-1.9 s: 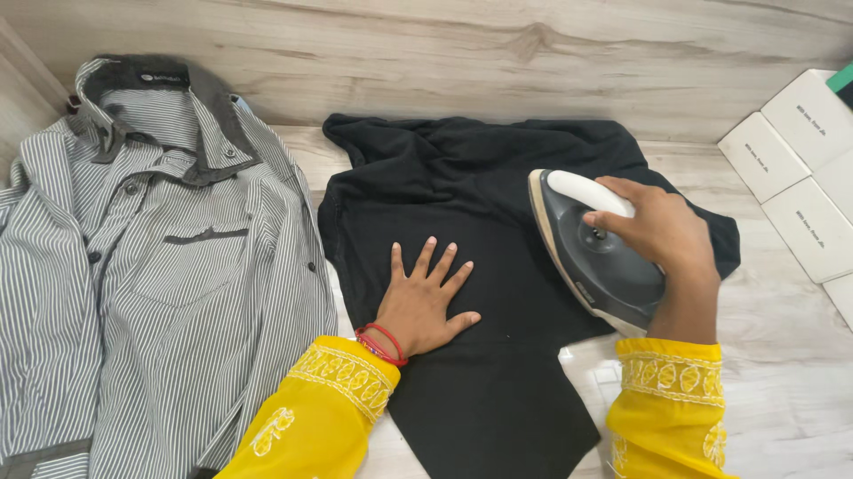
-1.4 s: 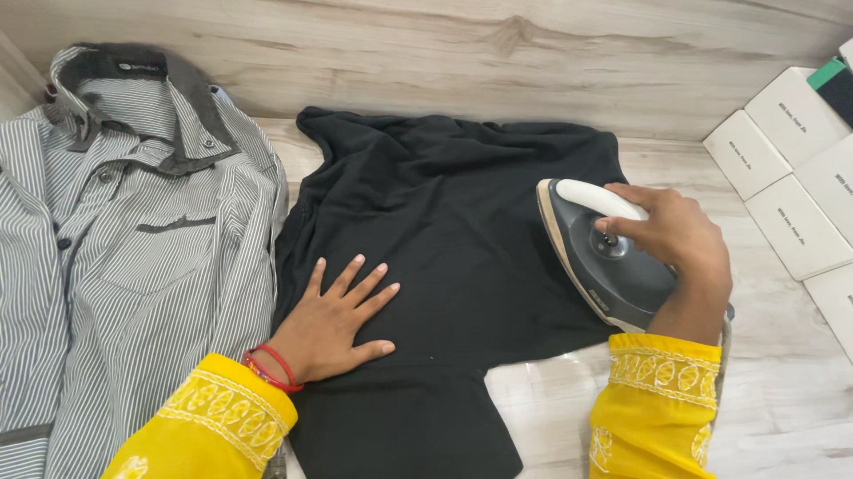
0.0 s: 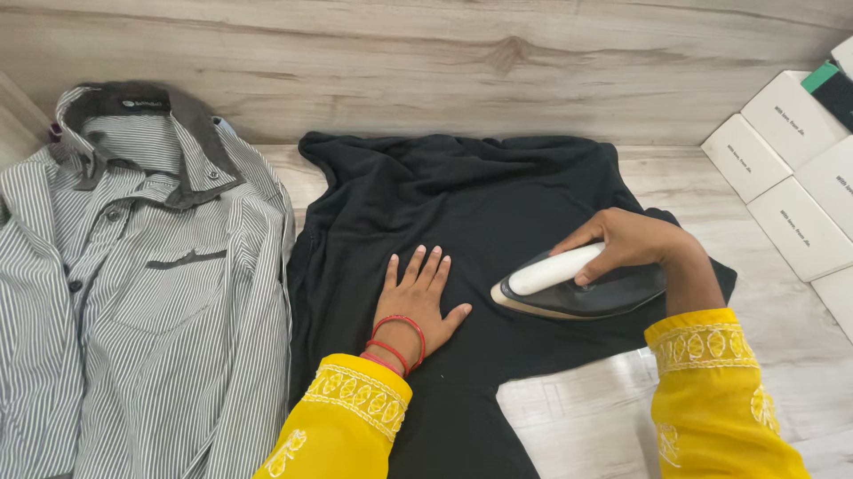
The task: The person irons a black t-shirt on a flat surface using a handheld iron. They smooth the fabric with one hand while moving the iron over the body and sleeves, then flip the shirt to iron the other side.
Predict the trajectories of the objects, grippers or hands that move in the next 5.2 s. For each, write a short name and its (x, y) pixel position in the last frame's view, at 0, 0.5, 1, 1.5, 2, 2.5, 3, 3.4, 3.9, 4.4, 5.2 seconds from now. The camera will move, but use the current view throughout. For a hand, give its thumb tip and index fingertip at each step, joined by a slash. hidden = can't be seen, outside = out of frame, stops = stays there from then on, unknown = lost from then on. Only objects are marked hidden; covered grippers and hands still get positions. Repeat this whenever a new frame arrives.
grey and white iron: (584, 279) (556, 240) (521, 236) (572, 283) (585, 281) (597, 236) (634, 303) (642, 285) (705, 289) (744, 296) (716, 299)
black t-shirt: (473, 277) (473, 277) (473, 277) (473, 277) (473, 277) (473, 277) (473, 277) (473, 277) (465, 278) (452, 256) (443, 278)
left hand: (467, 306)/(445, 255) (456, 309)/(433, 253) (446, 292)/(418, 235) (425, 276)/(411, 238) (443, 311)/(438, 264) (442, 310)/(436, 263) (441, 315)/(437, 267) (444, 301)/(437, 265) (596, 307)/(585, 267) (529, 286)/(523, 242) (636, 408)/(624, 355)
right hand: (578, 285)/(553, 254) (525, 222)/(532, 196) (471, 208)/(490, 185) (559, 305)/(533, 272) (561, 284)/(547, 248) (555, 195)/(579, 178) (591, 283)/(597, 253) (608, 261)/(622, 228) (697, 270)/(711, 230) (731, 279)/(749, 242) (705, 279)/(716, 242)

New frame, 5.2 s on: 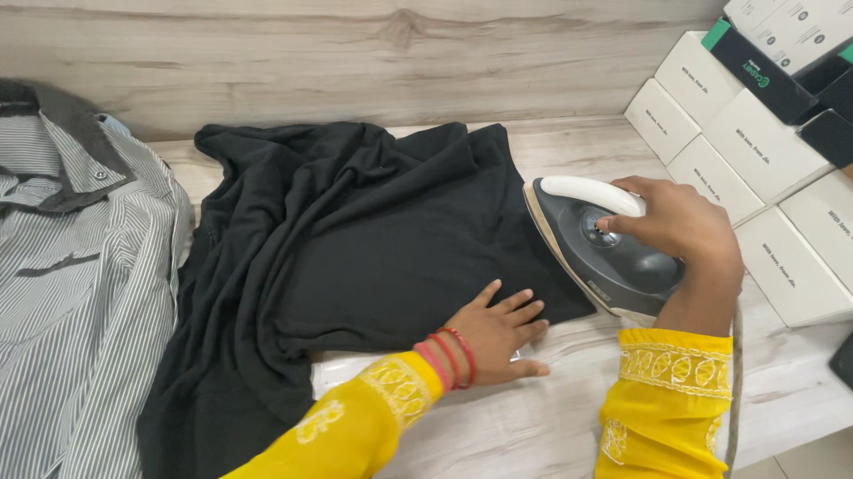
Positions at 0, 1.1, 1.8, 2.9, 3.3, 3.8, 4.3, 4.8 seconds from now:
grey and white iron: (613, 249) (498, 279) (484, 245) (508, 251) (517, 228) (576, 256) (578, 270) (673, 221)
left hand: (542, 364)/(537, 315) (419, 241)/(404, 210) (425, 254)/(412, 219) (420, 251)/(411, 221) (413, 255)/(413, 229) (417, 258)/(414, 228) (418, 259)/(416, 229) (426, 263)/(422, 227)
right hand: (599, 230)/(612, 192) (480, 267)/(474, 222) (460, 215)/(456, 177) (486, 247)/(481, 214) (487, 208)/(495, 182) (552, 241)/(554, 211) (563, 263)/(556, 228) (675, 204)/(696, 190)

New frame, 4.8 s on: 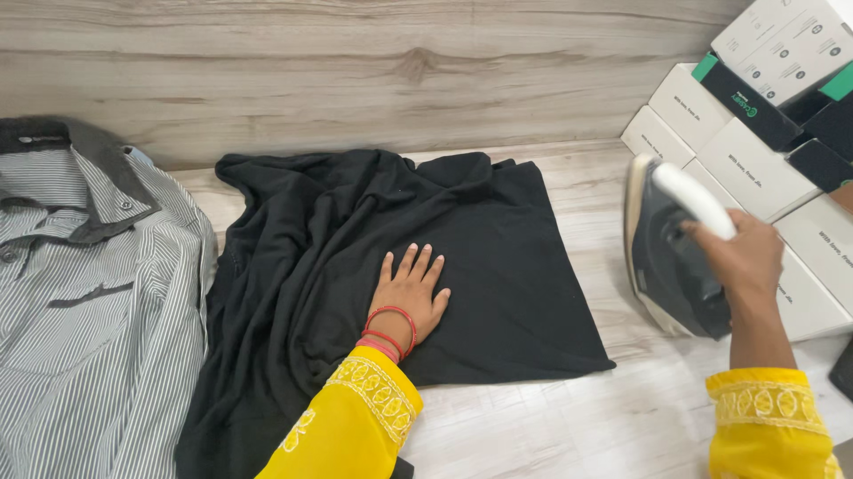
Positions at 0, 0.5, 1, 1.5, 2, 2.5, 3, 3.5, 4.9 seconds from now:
grey and white iron: (680, 249) (731, 212) (710, 225) (710, 225) (710, 225) (710, 225) (710, 225) (710, 225) (744, 215)
black t-shirt: (382, 283) (382, 283) (395, 331) (408, 337) (443, 352) (399, 312) (419, 317) (405, 306) (394, 303)
left hand: (444, 292)/(438, 256) (445, 295)/(438, 258) (541, 405)/(529, 349) (368, 321)/(346, 272) (326, 283)/(326, 268) (271, 125)/(270, 103) (323, 242)/(305, 209) (363, 238)/(342, 205) (605, 378)/(600, 331)
right hand: (680, 233)/(698, 220) (714, 238)/(768, 231) (518, 245)/(529, 213) (516, 251)/(536, 226) (553, 223)/(559, 215) (462, 242)/(468, 226) (467, 232)/(478, 206) (419, 207)/(421, 181) (682, 201)/(722, 175)

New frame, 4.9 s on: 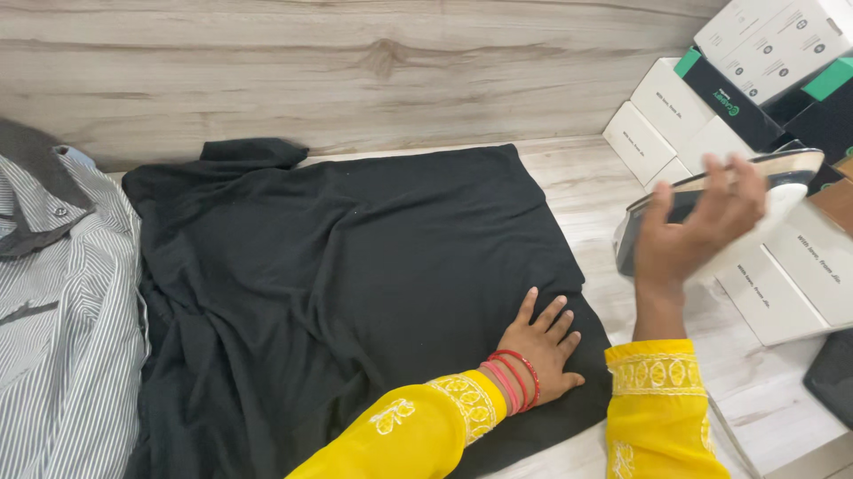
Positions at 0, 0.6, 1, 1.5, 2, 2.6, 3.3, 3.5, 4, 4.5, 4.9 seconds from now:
grey and white iron: (717, 213) (711, 201) (676, 165) (580, 193) (468, 255) (317, 301) (311, 278) (284, 261) (245, 265) (316, 272) (347, 272)
black t-shirt: (367, 303) (371, 302) (372, 299) (366, 310) (425, 351) (386, 357) (375, 343) stops
left hand: (579, 380)/(575, 331) (605, 400)/(600, 340) (630, 443)/(645, 387) (548, 428)/(545, 422) (407, 381)/(398, 372) (211, 362)/(210, 345) (200, 299)/(204, 259) (187, 292)/(192, 251) (152, 280)/(163, 236) (196, 286)/(205, 261) (187, 269)/(207, 243)
right hand: (657, 198)/(697, 170) (711, 198)/(729, 201) (678, 164)/(697, 165) (587, 192)/(604, 177) (465, 232)/(474, 183) (299, 273)/(285, 234) (292, 270)/(269, 233) (258, 248)/(243, 212) (218, 254)/(194, 217) (303, 266)/(275, 233) (340, 269)/(308, 237)

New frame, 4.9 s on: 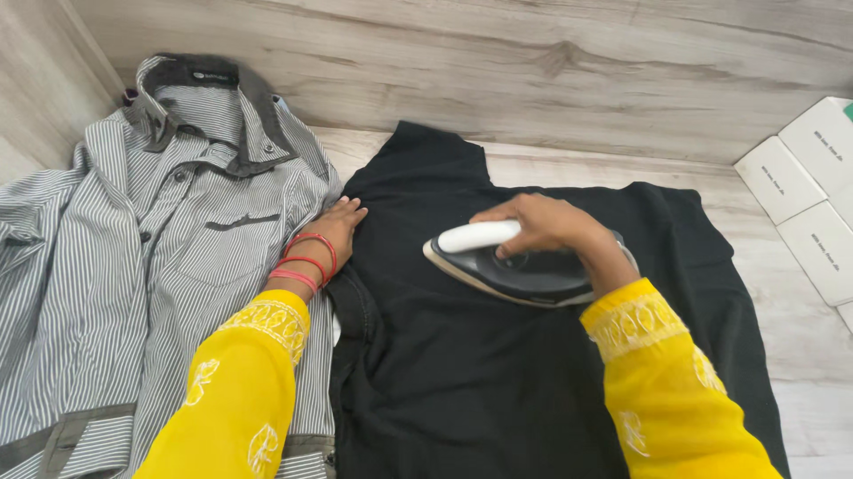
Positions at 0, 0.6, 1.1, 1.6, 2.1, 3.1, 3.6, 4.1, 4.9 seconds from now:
grey and white iron: (522, 262) (582, 248) (623, 281) (607, 246) (683, 261) (827, 335) (774, 245) (834, 322) (571, 234)
black t-shirt: (540, 333) (540, 333) (538, 324) (547, 313) (547, 313) (547, 313) (547, 313) (563, 347) (590, 375)
left hand: (346, 230)/(364, 210) (500, 266)/(488, 229) (496, 253)/(486, 215) (513, 252)/(497, 216) (514, 253)/(497, 217) (520, 260)/(506, 219) (598, 303)/(590, 259) (666, 410)/(651, 348) (535, 406)/(535, 346)
right hand: (505, 258)/(478, 222) (567, 229)/(554, 186) (598, 250)/(590, 208) (585, 213)/(587, 178) (660, 222)/(667, 190) (761, 332)/(725, 282) (762, 219)/(762, 213) (807, 298)/(808, 275) (568, 218)/(543, 187)

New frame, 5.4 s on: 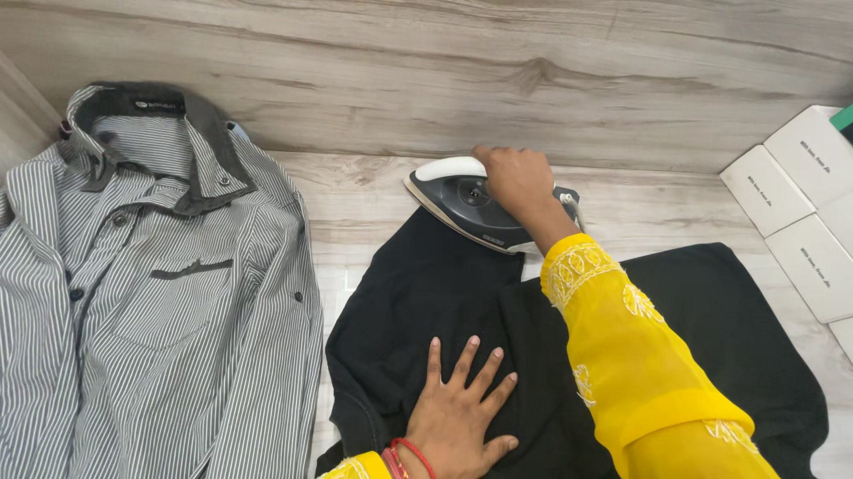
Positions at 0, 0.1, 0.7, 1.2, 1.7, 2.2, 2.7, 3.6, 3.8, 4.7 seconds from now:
grey and white iron: (488, 204) (485, 212) (464, 218) (646, 204) outside outside stops
black t-shirt: (553, 373) (553, 373) (553, 373) (553, 373) (558, 370) (539, 357) (541, 361) (622, 391) (641, 368) (550, 183)
left hand: (515, 439)/(509, 372) (513, 410)/(504, 346) (500, 372)/(497, 317) (495, 340)/(495, 291) (615, 418)/(627, 357) (590, 347)/(588, 297) (422, 268)/(439, 266) (402, 232)/(402, 227) (425, 157)/(424, 159) (262, 14)/outside
right hand: (489, 176)/(479, 162) (487, 187)/(479, 171) (473, 185)/(473, 183) (656, 190)/(675, 179) outside outside outside/(379, 462) (656, 271)/(617, 266) (642, 301)/(677, 231) (799, 77)/(786, 63)

